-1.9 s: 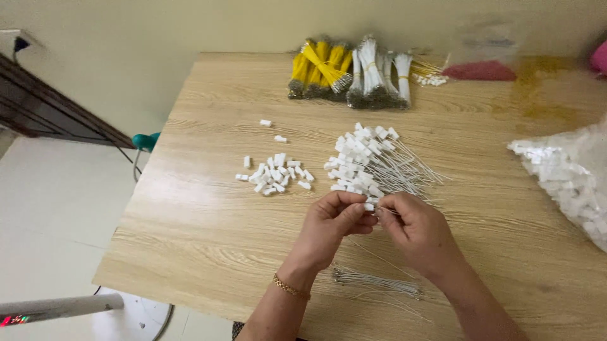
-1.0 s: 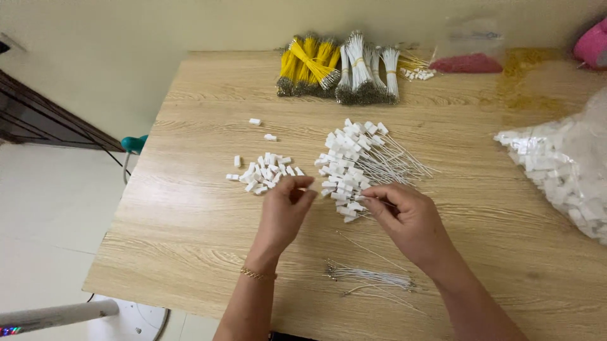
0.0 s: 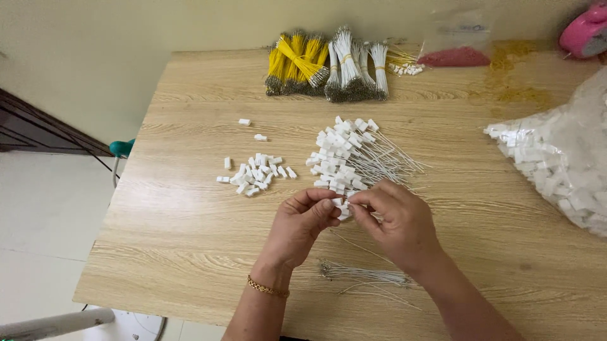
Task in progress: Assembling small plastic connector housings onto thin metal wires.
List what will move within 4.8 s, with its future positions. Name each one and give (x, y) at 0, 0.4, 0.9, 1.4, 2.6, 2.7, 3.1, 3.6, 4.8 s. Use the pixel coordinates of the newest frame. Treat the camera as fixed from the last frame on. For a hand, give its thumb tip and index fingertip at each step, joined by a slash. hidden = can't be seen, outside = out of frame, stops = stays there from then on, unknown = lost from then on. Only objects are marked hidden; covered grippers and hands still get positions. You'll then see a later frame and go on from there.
white plastic connector housing: (291, 172) (291, 172) (291, 172) (291, 172) hidden hidden (316, 189) (334, 193) (338, 202)
thin white wire: (366, 250) (366, 250) (366, 250) (366, 250) (336, 234) (340, 228) (361, 198) (365, 202) (365, 202)
left hand: (327, 202)/(332, 196) (328, 202)/(334, 197) (334, 200)/(339, 195) (336, 201)/(341, 198) (299, 179)/(289, 169) (298, 176)/(293, 169) (318, 191)/(320, 184) (327, 198)/(333, 186) (332, 206)/(336, 197)
right hand: (352, 209)/(355, 202) (353, 213)/(350, 204) (354, 214)/(355, 208) (357, 208)/(358, 205) (342, 238)/(350, 237) (349, 229)/(355, 232) (358, 205)/(355, 196) (355, 205)/(355, 201) (355, 206)/(357, 201)

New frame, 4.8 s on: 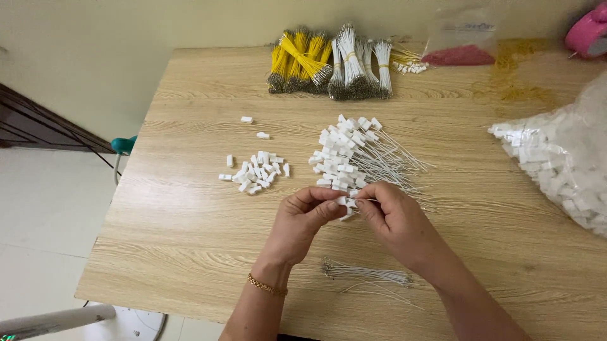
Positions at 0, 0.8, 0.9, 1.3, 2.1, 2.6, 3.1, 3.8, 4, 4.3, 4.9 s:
white plastic connector housing: (286, 170) (286, 170) (286, 170) (293, 176) (306, 189) (325, 199) (331, 202) (339, 202) (338, 201) (338, 201) (346, 207)
thin white wire: hidden hidden hidden hidden (346, 219) (356, 210) (366, 199) (372, 197) (372, 200) (371, 203) (367, 210)
thin white wire: hidden hidden hidden hidden (368, 256) (359, 244) (379, 245) hidden hidden hidden hidden
left hand: (335, 204)/(339, 195) (339, 201)/(342, 195) (334, 192)/(335, 182) (288, 168)/(283, 165) (309, 194)/(310, 186) (326, 202)/(328, 192) (332, 205)/(333, 196) (334, 200)/(338, 193) (328, 197)/(332, 193) (324, 195)/(331, 198) (332, 198)/(340, 204)
right hand: (359, 204)/(360, 199) (356, 203)/(359, 202) (359, 192)/(361, 192) (347, 266)/(352, 252) (355, 230)/(353, 220) (355, 221)/(351, 218) (364, 206)/(359, 207) (366, 207)/(361, 205) (365, 209)/(361, 206) (362, 210)/(364, 204) (357, 215)/(362, 206)

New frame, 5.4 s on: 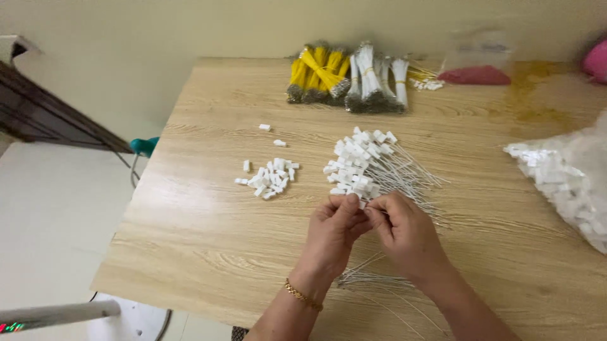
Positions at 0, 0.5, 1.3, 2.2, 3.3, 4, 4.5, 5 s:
white plastic connector housing: hidden hidden hidden (350, 206) (356, 207) (364, 188) hidden hidden
white plastic connector housing: hidden hidden (321, 183) (301, 189) (301, 189) hidden hidden hidden
bunch of thin white wires: (377, 281) (377, 281) (377, 281) (377, 281) (377, 281) (377, 281) (356, 278) (361, 244)
left hand: (350, 197)/(357, 205) (305, 182)/(289, 168) (319, 187)/(312, 184) (335, 197)/(351, 200) (341, 198)/(354, 201) (309, 187)/(305, 176) (298, 192)/(304, 180) (313, 194)/(315, 183)
right hand: (369, 213)/(375, 208) (387, 193)/(385, 186) (374, 210)/(371, 202) (372, 216)/(375, 210) (373, 218)/(375, 210) (369, 201)/(370, 190) (359, 287)/(363, 268) (360, 252)/(366, 246)

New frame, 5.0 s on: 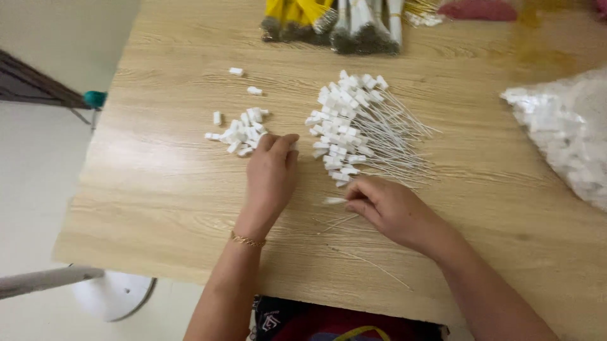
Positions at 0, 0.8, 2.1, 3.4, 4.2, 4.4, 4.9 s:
white plastic connector housing: hidden (310, 153) (290, 181) (324, 162) (330, 153) stops
bunch of thin white wires: (345, 201) (366, 216) (369, 182) (361, 160) (366, 141) stops
left hand: (293, 150)/(294, 137) (306, 159)/(303, 147) (293, 189)/(293, 176) (323, 168)/(327, 156) (321, 157)/(325, 149) stops
right hand: (345, 209)/(350, 202) (385, 223)/(389, 200) (371, 187)/(374, 192) (350, 176)/(342, 172) (353, 156)/(357, 161) stops

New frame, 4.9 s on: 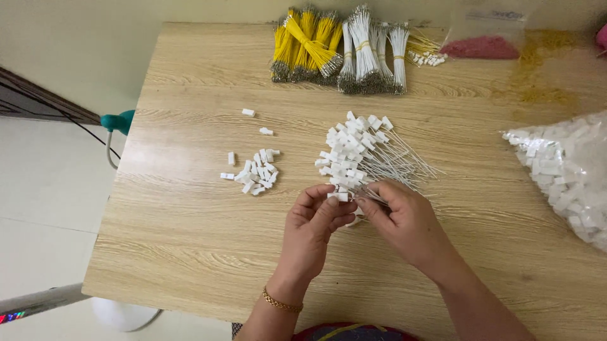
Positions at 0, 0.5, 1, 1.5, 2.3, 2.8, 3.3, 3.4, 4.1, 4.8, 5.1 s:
white plastic connector housing: (249, 112) (249, 112) (249, 112) (249, 112) (246, 120) (291, 135) (353, 156) (356, 164) (363, 171) (359, 176) hidden
bunch of thin white wires: (373, 197) (371, 199) (375, 199) (369, 203) (379, 180) (410, 151) (417, 167) (415, 175) (393, 179) (380, 184) (384, 178)
left hand: (332, 198)/(334, 190) (332, 199)/(334, 190) (329, 197)/(334, 190) (336, 201)/(339, 194) (251, 123)/(243, 110) (266, 113)/(265, 106) (348, 158)/(347, 145) (347, 158)/(351, 144) (347, 165)/(351, 156) (351, 172)/(353, 166) (332, 146)/(320, 128)
right hand: (361, 201)/(362, 198) (360, 207)/(365, 197) (364, 208)/(366, 204) (361, 214)/(366, 200) (382, 187)/(380, 176) (395, 158)/(396, 159) (398, 172)/(393, 165) (397, 177)/(391, 169) (382, 188)/(389, 182) (370, 186)/(374, 177) (378, 180)/(379, 172)

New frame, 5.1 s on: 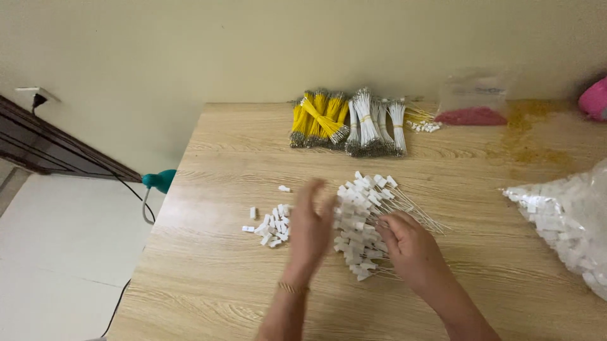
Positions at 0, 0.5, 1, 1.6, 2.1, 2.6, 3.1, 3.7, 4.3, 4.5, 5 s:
white plastic connector housing: (284, 189) (306, 195) (336, 204) (350, 221) (354, 222) (357, 222) (357, 224) (357, 229) hidden hidden hidden
bunch of thin white wires: (384, 225) (405, 212) (398, 223) (398, 230) (390, 233) (388, 230) (386, 233) (383, 238) (394, 229) (401, 219) (401, 226)
left hand: (334, 198)/(323, 182) (281, 188)/(275, 189) (332, 211)/(337, 204) (344, 220)/(349, 208) (348, 222)/(348, 213) (348, 223)/(348, 214) (354, 226)/(352, 220) (356, 227)/(355, 223) (284, 207)/(266, 193) (254, 210)/(243, 203) (305, 209)/(309, 205)
right hand: (378, 228)/(379, 220) (398, 216)/(396, 210) (381, 230)/(381, 228) (377, 235)/(374, 232) (376, 238)/(377, 229) (377, 237)/(382, 234) (378, 239)/(383, 230) (377, 245)/(381, 231) (387, 234)/(381, 227) (396, 224)/(399, 214) (386, 230)/(392, 236)

